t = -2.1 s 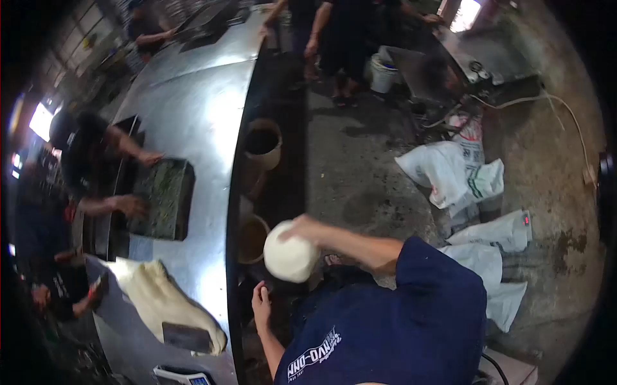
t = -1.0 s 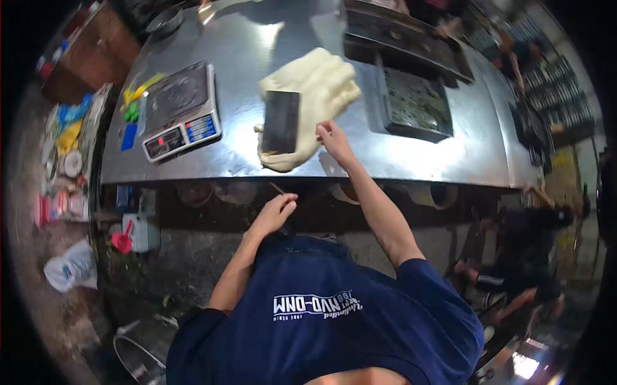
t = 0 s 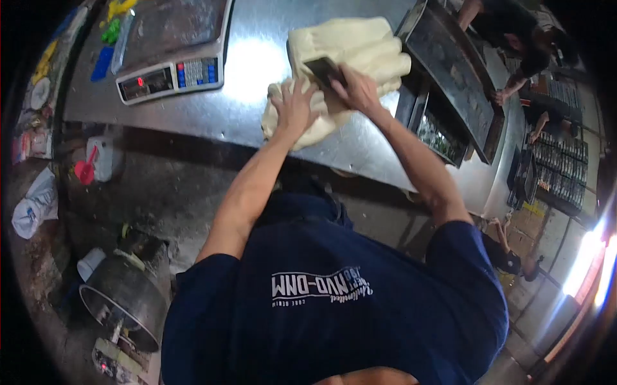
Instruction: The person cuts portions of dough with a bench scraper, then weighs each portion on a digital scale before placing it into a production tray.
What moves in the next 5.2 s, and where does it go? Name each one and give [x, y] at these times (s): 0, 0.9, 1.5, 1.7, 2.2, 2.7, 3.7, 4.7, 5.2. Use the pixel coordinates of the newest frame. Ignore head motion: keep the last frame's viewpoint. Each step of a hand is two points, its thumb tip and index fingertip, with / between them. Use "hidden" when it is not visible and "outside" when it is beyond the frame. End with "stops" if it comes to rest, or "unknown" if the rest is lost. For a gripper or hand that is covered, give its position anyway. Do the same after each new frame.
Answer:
metal bench scraper: [326, 73] [332, 75] [335, 118] [315, 105] [321, 118] [325, 122] [310, 121] [342, 140] [365, 147]
large dough portion: [299, 117] [310, 135] [293, 121] [283, 120] [205, 49] [184, 16] [179, 14] stops
left hand: [317, 112]/[317, 87] [327, 163]/[323, 137] [298, 135]/[302, 121] [288, 130]/[290, 119] [182, 9]/outside outside [297, 131]/[294, 126] [184, 24]/[184, 4] [251, 65]/[248, 47]
right hand: [332, 82]/[340, 72] [335, 61]/[343, 54] [333, 118]/[345, 111] [312, 111]/[324, 102] [321, 102]/[337, 98] [329, 107]/[337, 99] [303, 109]/[316, 96] [357, 126]/[363, 123] [383, 137]/[385, 134]

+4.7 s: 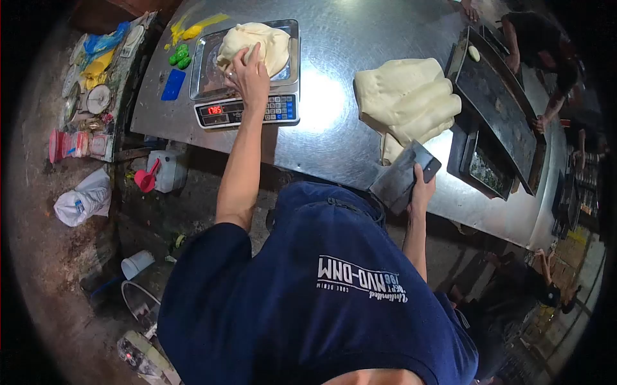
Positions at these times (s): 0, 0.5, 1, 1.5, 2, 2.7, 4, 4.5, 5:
metal bench scraper: [405, 177] [424, 183] [413, 165] [369, 148] [279, 81] [315, 70] [262, 123] [404, 174] [401, 109]
small dough scrap: hidden hidden hidden hidden hidden hidden [169, 9] [381, 89] hidden
left hand: [263, 63]/[262, 44] [329, 108]/[326, 92] [341, 129]/[342, 125] [285, 109]/[286, 112] [235, 48]/[223, 33] [247, 51]/[240, 41] [153, 13]/[163, 7] [382, 115]/[382, 100] [364, 364]/[371, 351]
right hand: [418, 165]/[423, 162] [440, 174]/[441, 171] [429, 151]/[430, 147] [386, 131]/[389, 127] [280, 62]/[291, 56] [323, 49]/[335, 44] [241, 107]/[246, 90] [417, 160]/[420, 156] [412, 92]/[412, 89]

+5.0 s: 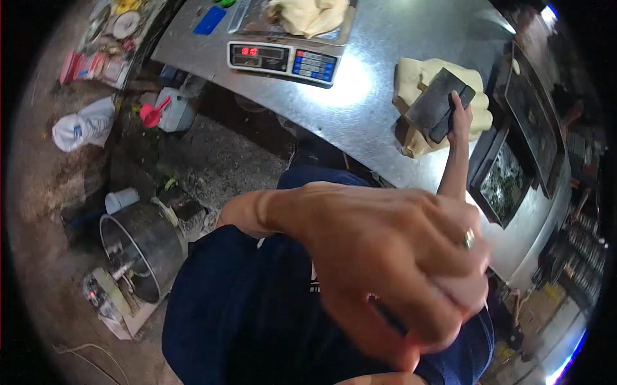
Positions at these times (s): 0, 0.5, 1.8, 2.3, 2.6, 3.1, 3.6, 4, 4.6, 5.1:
large dough portion: [308, 13] [308, 13] [375, 4] [383, 126] [396, 121] [393, 144] [399, 155] [413, 184] [397, 211] [373, 195]
left hand: [411, 350]/[415, 335] [286, 378]/[295, 344] [316, 26]/[315, 21] [374, 83]/[391, 90] [397, 96]/[405, 97] [393, 137]/[391, 123] [415, 122]/[425, 137] [437, 171]/[422, 158] [427, 185]/[411, 143] [403, 175]/[397, 166]
right hand: [454, 92]/[453, 91] [449, 89]/[464, 94] outside [439, 120]/[417, 102] [448, 142]/[422, 123] [442, 144]/[434, 133] [451, 167]/[426, 149] [455, 182]/[439, 169] [428, 217]/[408, 183] [408, 164]/[404, 134]

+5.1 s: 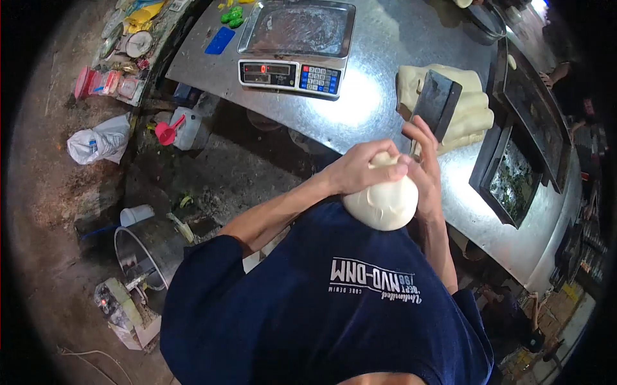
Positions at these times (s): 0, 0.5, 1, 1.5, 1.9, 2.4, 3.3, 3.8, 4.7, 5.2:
metal bench scraper: [434, 106] [434, 106] [434, 106] [434, 106] [434, 106] [434, 106] [434, 106] [434, 106] [461, 80] [441, 58]
large dough portion: [381, 195] [406, 65] [369, 132] [375, 132] [367, 122] [364, 123] [433, 339] hidden hidden hidden
left hand: [404, 168]/[399, 163] [416, 70]/outside [362, 103]/[357, 106] [386, 120]/[385, 103] [384, 117]/[391, 96] [330, 121]/[329, 124] [433, 296]/[439, 283] [400, 267]/[402, 260] [363, 122]/[366, 115] [430, 70]/[420, 53]
right hand: [408, 157]/[403, 132] [401, 86]/[417, 28] [407, 131]/[396, 128] [391, 111]/[396, 99] [390, 94]/[389, 98] [361, 106]/[379, 107] [441, 353]/[441, 343] [464, 351]/[468, 347] [463, 75]/[472, 77] [444, 67]/[449, 66]

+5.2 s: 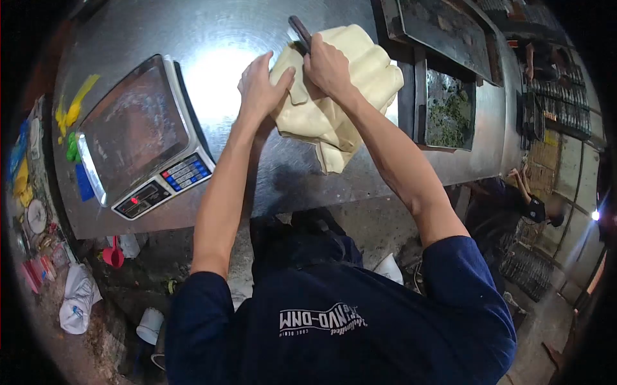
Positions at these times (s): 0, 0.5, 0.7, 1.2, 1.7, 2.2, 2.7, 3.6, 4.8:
metal bench scraper: [302, 37] [292, 53] [292, 55] [331, 136] [299, 129] [299, 127] [372, 149] [308, 169] [357, 167]
large dough portion: hidden [293, 127] [294, 161] [286, 156] [280, 184] [114, 132] stops
left hand: [294, 73]/[271, 53] [297, 130]/[264, 113] [300, 199]/[271, 198] [305, 157]/[281, 132] [283, 192]/[272, 173] [101, 174]/[108, 156] [316, 186]/[314, 178] [291, 207]/[285, 200] [308, 141]/[298, 132]
right hand: [311, 53]/[317, 48] [297, 48]/[307, 37] [297, 51]/[305, 40] [340, 145]/[349, 130] [296, 131]/[313, 117] [295, 127]/[312, 112] [390, 151]/[386, 140] [305, 173]/[314, 154] [365, 170]/[370, 154]

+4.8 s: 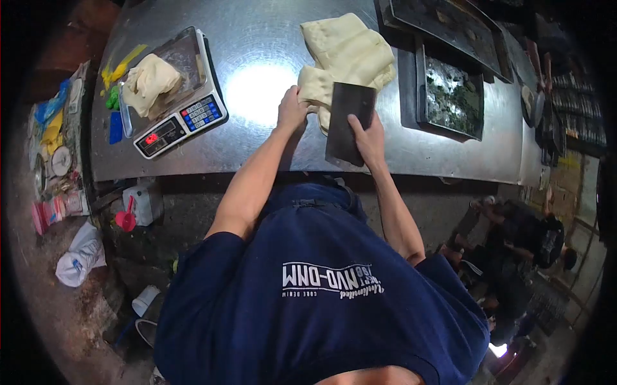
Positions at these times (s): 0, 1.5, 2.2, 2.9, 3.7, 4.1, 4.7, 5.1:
metal bench scraper: [350, 123] [377, 139] [364, 120] [303, 136] [363, 141] [373, 148] [330, 127] [256, 120]
small dough lump: hidden hidden [329, 117] [152, 80] [135, 77] stops
left hand: [308, 101]/[300, 94] [331, 117]/[330, 109] [327, 132]/[331, 120] [148, 89]/[143, 82] [326, 133]/[325, 117] [321, 134]/[318, 121] [252, 118]/[255, 112] [120, 83]/[115, 76]
right hand: [352, 117]/[360, 107] [384, 132]/[390, 126] [364, 116]/[370, 103] [299, 129]/[304, 116] [369, 133]/[373, 127] [378, 140]/[382, 133] [328, 121]/[334, 112] [251, 114]/[259, 102]

